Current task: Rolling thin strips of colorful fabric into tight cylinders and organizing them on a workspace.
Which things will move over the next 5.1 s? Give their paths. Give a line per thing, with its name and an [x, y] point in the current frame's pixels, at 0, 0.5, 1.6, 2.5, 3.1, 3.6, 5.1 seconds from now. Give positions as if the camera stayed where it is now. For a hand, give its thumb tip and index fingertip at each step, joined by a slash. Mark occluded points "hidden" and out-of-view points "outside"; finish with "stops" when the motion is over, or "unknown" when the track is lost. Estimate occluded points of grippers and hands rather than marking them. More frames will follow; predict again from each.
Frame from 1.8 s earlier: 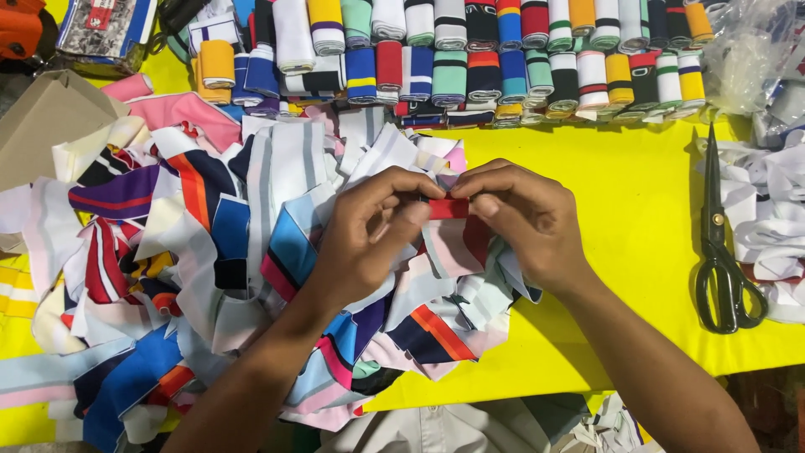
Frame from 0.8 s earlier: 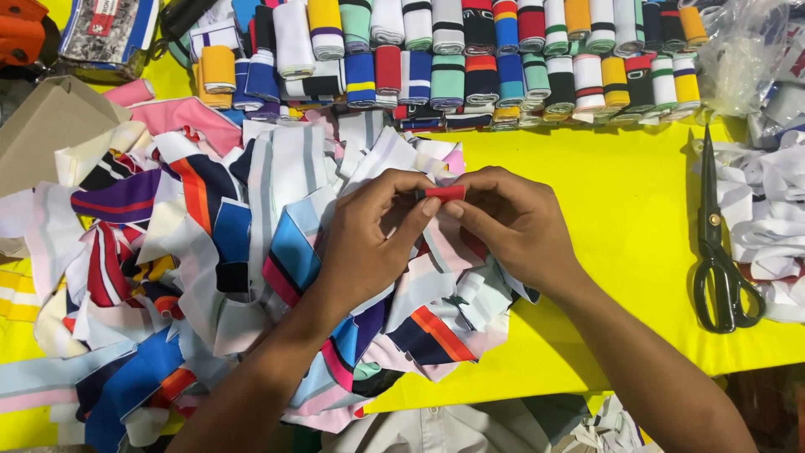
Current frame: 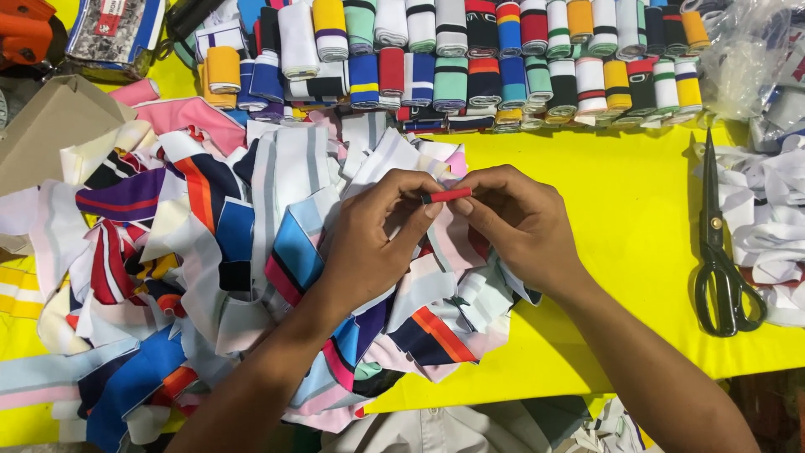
right hand: [465, 209]/[456, 186] [470, 209]/[460, 190] [452, 212]/[455, 165] [451, 214]/[445, 187] [462, 209]/[454, 185] stops

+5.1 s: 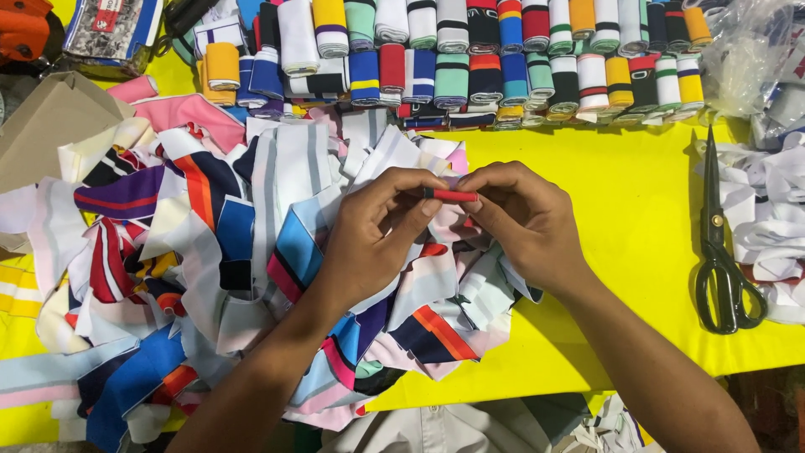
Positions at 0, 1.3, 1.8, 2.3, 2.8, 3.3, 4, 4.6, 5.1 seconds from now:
left hand: [429, 199]/[444, 185] [437, 199]/[442, 187] [433, 196]/[444, 186] [436, 198]/[444, 186] [435, 202]/[444, 189] [443, 213]/[448, 195] [438, 203]/[443, 189] [436, 203]/[438, 188] [435, 210]/[449, 199]
right hand: [471, 206]/[461, 184] [464, 207]/[453, 183] [465, 205]/[456, 181] [465, 206]/[458, 180] [470, 207]/[461, 183] [472, 206]/[461, 188] [470, 205]/[458, 185] [474, 200]/[462, 178] [492, 200]/[467, 192]

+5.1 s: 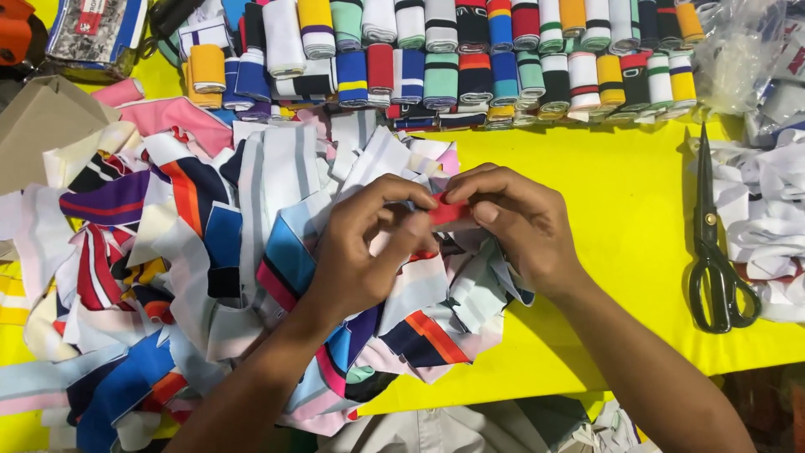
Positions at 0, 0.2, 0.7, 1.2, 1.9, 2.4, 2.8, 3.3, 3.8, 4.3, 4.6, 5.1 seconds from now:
red fabric strip with dark edge: [447, 211] [436, 205] [444, 201] [447, 209] [445, 199] [446, 202] [422, 227] [430, 218] [448, 201] [445, 201] [448, 207] [439, 201]
left hand: [421, 214]/[435, 204] [436, 215]/[431, 191] [429, 207]/[430, 195] [417, 212]/[432, 199] [434, 210]/[432, 185] [428, 210]/[426, 200] [441, 231]/[416, 156] [439, 240]/[405, 156] [428, 212]/[432, 200] [420, 206]/[431, 189] [417, 211]/[435, 197] [426, 212]/[429, 190]
right hand: [480, 203]/[455, 195] [457, 215]/[449, 199] [451, 217]/[442, 192] [460, 211]/[451, 193] [452, 211]/[440, 188] [453, 212]/[445, 187] [435, 230]/[416, 210] [439, 229]/[425, 212] [465, 209]/[451, 186] [464, 211]/[455, 188] [477, 208]/[460, 192] [458, 215]/[458, 172]

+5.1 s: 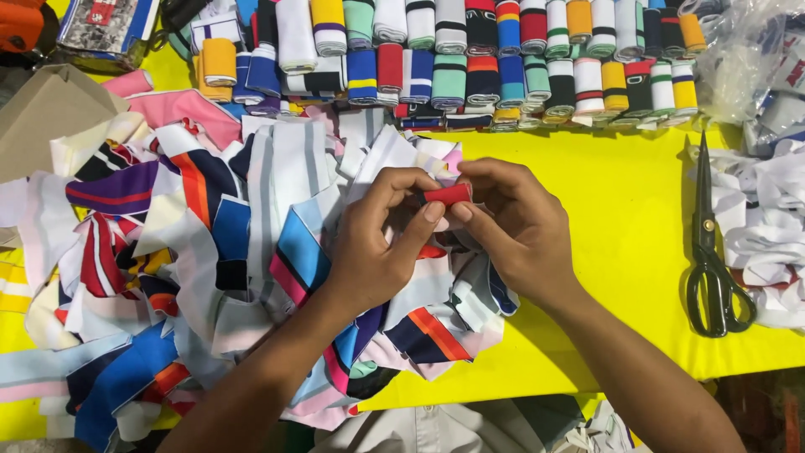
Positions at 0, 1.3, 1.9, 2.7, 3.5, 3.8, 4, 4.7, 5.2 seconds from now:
left hand: [435, 207]/[437, 185] [438, 204]/[436, 172] [435, 202]/[446, 185] [434, 198]/[441, 182] [431, 214]/[447, 199] [437, 214]/[430, 172] [435, 210]/[440, 193] stops
right hand: [464, 211]/[466, 169] [460, 198]/[449, 168] [452, 206]/[443, 174] [456, 203]/[448, 179] [465, 215]/[457, 189] [460, 217]/[455, 185] [460, 217]/[456, 187] [462, 216]/[457, 191] [475, 216]/[458, 200]

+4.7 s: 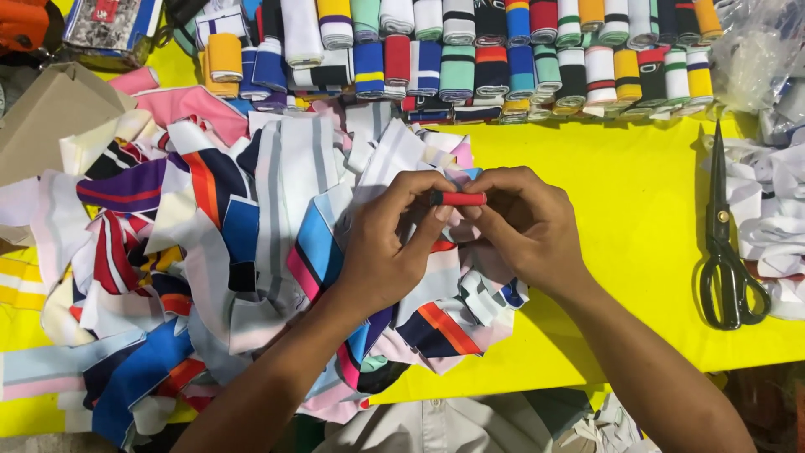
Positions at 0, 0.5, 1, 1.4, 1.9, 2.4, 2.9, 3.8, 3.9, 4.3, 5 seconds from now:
left hand: [442, 203]/[452, 188] [447, 213]/[451, 184] [451, 206]/[456, 184] [449, 204]/[459, 187] [445, 204]/[451, 187] [424, 195]/[440, 171] [449, 204]/[449, 182] [474, 238]/[454, 160] [479, 239]/[459, 162] [447, 207]/[451, 184] [414, 193]/[438, 169]
right hand: [472, 210]/[467, 185] [486, 210]/[468, 194] [470, 208]/[467, 175] [474, 206]/[468, 183] [475, 209]/[469, 181] [488, 210]/[474, 188] [476, 208]/[470, 178] [466, 214]/[454, 183] [463, 216]/[449, 185] [476, 203]/[465, 176] [490, 205]/[481, 189]

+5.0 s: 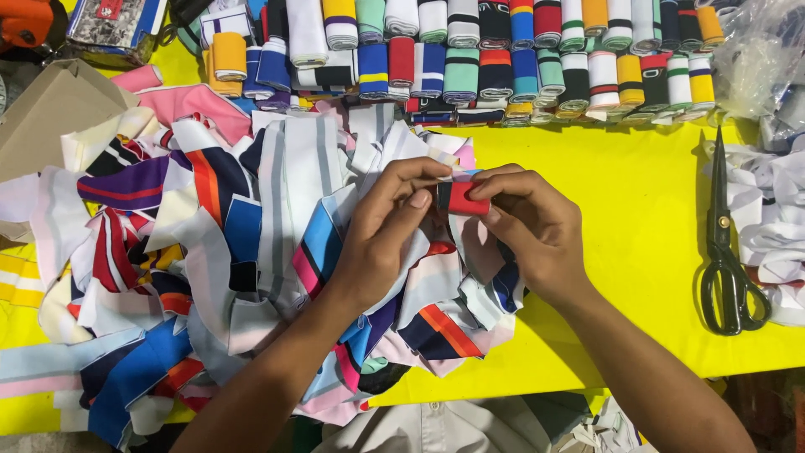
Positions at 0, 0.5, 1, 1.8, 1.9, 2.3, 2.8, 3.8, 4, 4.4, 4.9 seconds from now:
red fabric strip with dark edge: [464, 199] [452, 208] [457, 195] [440, 212] [442, 213] [463, 198] [466, 204] [465, 195] [469, 195] [450, 214] [469, 198]
left hand: [417, 194]/[441, 171] [474, 238]/[456, 160] [451, 208]/[459, 179] [475, 236]/[446, 185] [474, 237]/[442, 185] [453, 208]/[452, 188] [454, 213]/[456, 186] [453, 212]/[454, 166] [449, 206]/[450, 190] [473, 234]/[455, 173] [452, 208]/[456, 192]
right hand: [492, 208]/[484, 192] [469, 221]/[464, 194] [478, 205]/[473, 172] [455, 223]/[445, 183] [457, 223]/[445, 188] [481, 206]/[468, 177] [482, 214]/[474, 190] [481, 210]/[487, 174] [479, 208]/[487, 169] [459, 230]/[451, 200] [477, 214]/[474, 184]

